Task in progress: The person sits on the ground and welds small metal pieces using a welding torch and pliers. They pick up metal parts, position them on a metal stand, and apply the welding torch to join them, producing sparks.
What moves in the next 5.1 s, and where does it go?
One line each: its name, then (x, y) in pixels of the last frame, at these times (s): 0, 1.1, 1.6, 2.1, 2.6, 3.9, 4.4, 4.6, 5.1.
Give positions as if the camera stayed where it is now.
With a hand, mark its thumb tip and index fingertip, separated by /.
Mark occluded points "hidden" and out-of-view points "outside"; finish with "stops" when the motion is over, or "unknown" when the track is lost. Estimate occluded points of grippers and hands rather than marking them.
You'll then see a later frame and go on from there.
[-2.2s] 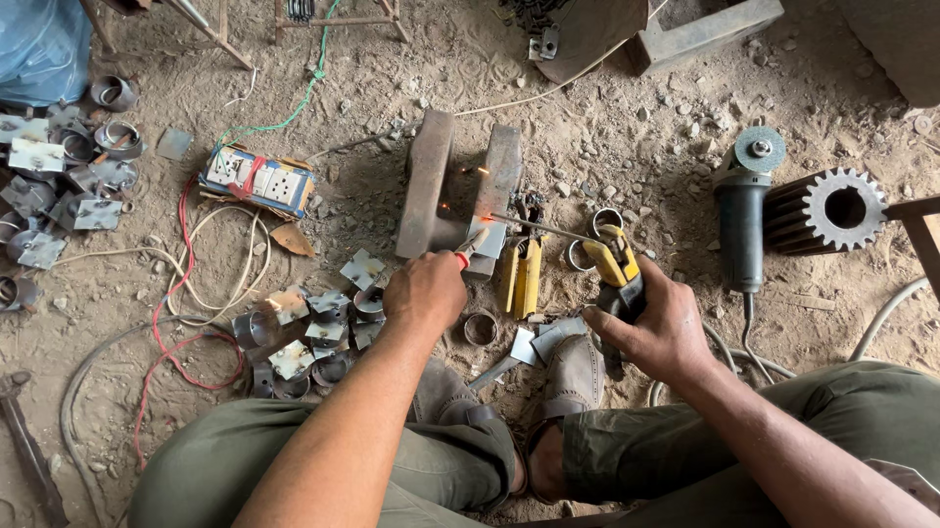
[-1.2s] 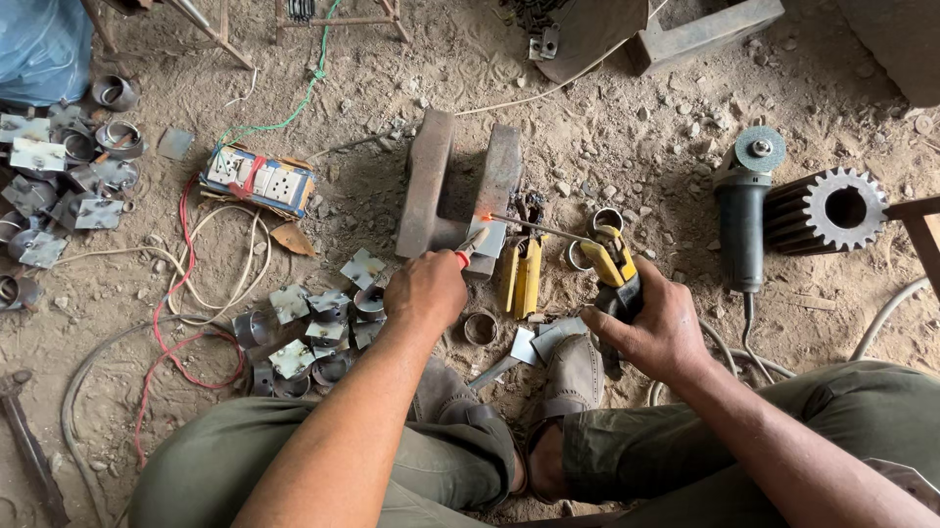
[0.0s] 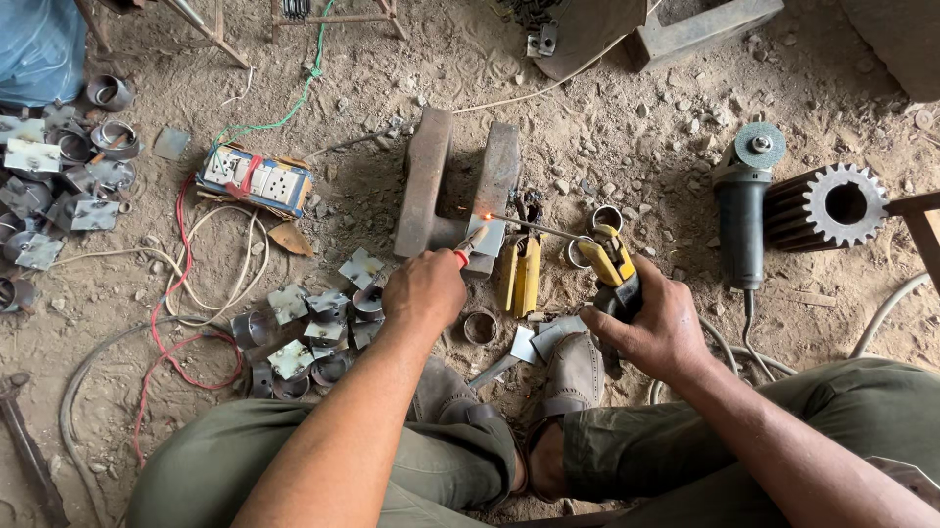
yellow and black welding electrode holder: (617, 279) (623, 277) (612, 287) (599, 292) (601, 292) (595, 293) (605, 289) (597, 291) (597, 291)
right hand: (585, 314)/(612, 280) (588, 312)/(616, 276) (583, 322)/(604, 284) (574, 325)/(599, 292) (573, 329)/(599, 299) (569, 331)/(598, 306) (577, 325)/(592, 270) (571, 329)/(602, 306) (569, 329)/(603, 305)

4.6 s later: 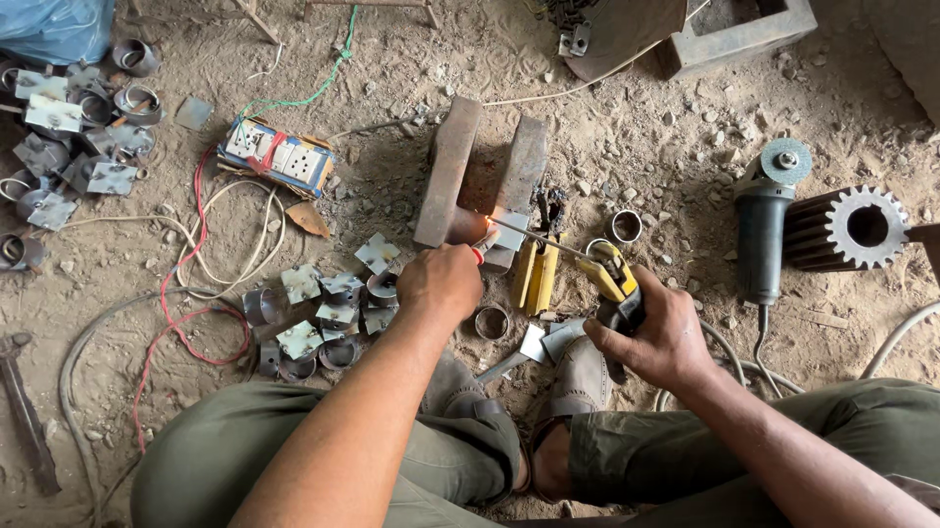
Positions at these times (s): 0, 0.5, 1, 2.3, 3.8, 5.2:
yellow and black welding electrode holder: (617, 290) (617, 291) (625, 286) (614, 289) (677, 317) (660, 322)
right hand: (588, 326)/(620, 306) (587, 326)/(621, 305) (592, 320)/(616, 263) (584, 326)/(613, 298) (643, 344)/(661, 303) (622, 346)/(645, 321)

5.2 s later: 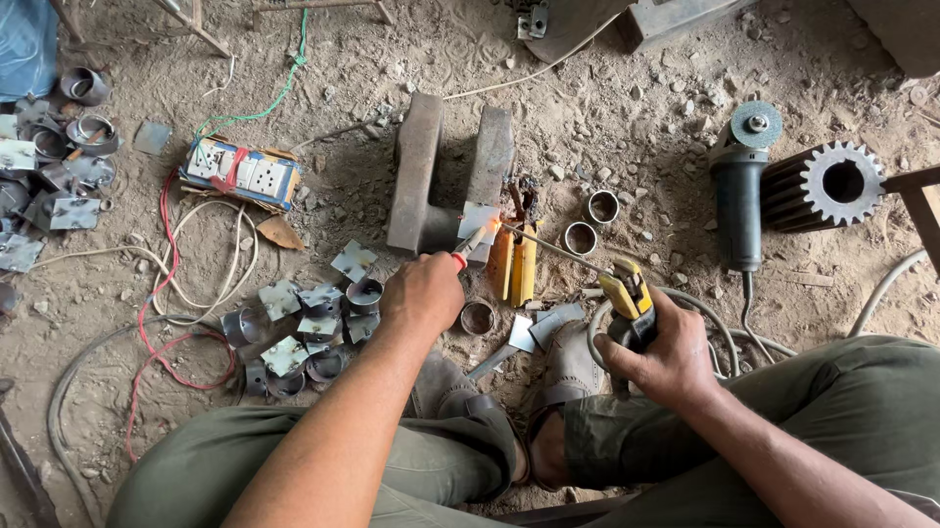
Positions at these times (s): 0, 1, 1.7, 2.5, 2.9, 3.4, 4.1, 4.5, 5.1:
yellow and black welding electrode holder: (633, 309) (632, 309) (644, 303) (640, 319) (615, 353) (592, 366) (583, 363) stops
right hand: (598, 338)/(620, 310) (599, 338)/(618, 299) (608, 333)/(624, 287) (613, 348)/(628, 309) (591, 376)/(615, 347) (579, 391)/(587, 348) (575, 385)/(585, 346) stops

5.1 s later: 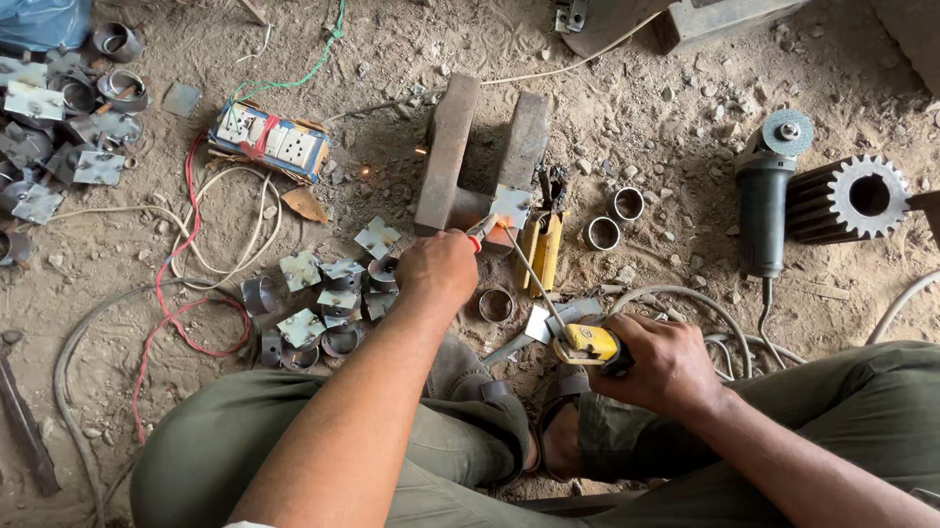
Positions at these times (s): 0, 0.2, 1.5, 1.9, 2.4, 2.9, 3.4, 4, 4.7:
yellow and black welding electrode holder: (602, 349) (602, 348) (612, 337) (609, 338) (608, 338) (642, 315) (651, 298) (650, 299) (676, 284)
right hand: (598, 367)/(605, 329) (595, 367)/(605, 330) (594, 354)/(614, 320) (593, 359)/(609, 320) (594, 359)/(610, 319) (612, 332)/(640, 309) (615, 328)/(635, 280) (614, 329)/(629, 297) (630, 311)/(661, 289)

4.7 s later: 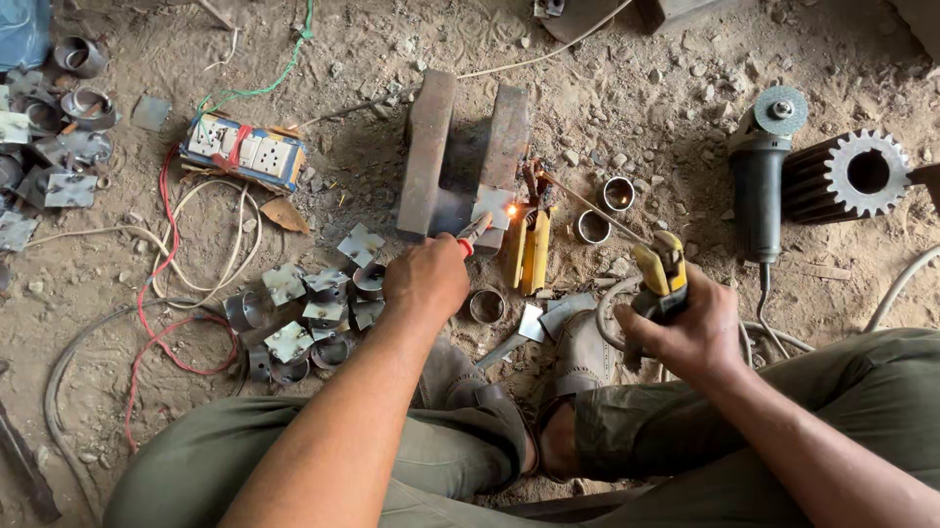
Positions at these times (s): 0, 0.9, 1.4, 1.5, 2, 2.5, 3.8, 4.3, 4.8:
yellow and black welding electrode holder: (664, 283) (636, 183) (620, 185) (637, 184) stops
red-handled pliers: (466, 242) (480, 267) (487, 269) (491, 243) (548, 224) (545, 236) (536, 240) (484, 268) (392, 297)
square metal plate with ring: (493, 207) (492, 190) (492, 190) (492, 190) (492, 190) (492, 190) (487, 192) (408, 244) (312, 271)
left hand: (448, 258)/(447, 256) (450, 291)/(455, 288) (464, 287)/(464, 287) (474, 267)/(471, 274) (450, 162)/(415, 120) (229, 123)/(199, 98) (258, 128)/(228, 107) (254, 126)/(227, 113) (256, 132)/(232, 128)
right hand: (620, 311)/(651, 286) (621, 208)/(627, 177) (612, 188)/(616, 169) (591, 186)/(594, 176) (556, 233)/(541, 226) (553, 256)/(540, 256) (537, 260)/(534, 248) (491, 295)/(485, 285) (391, 312)/(397, 317)

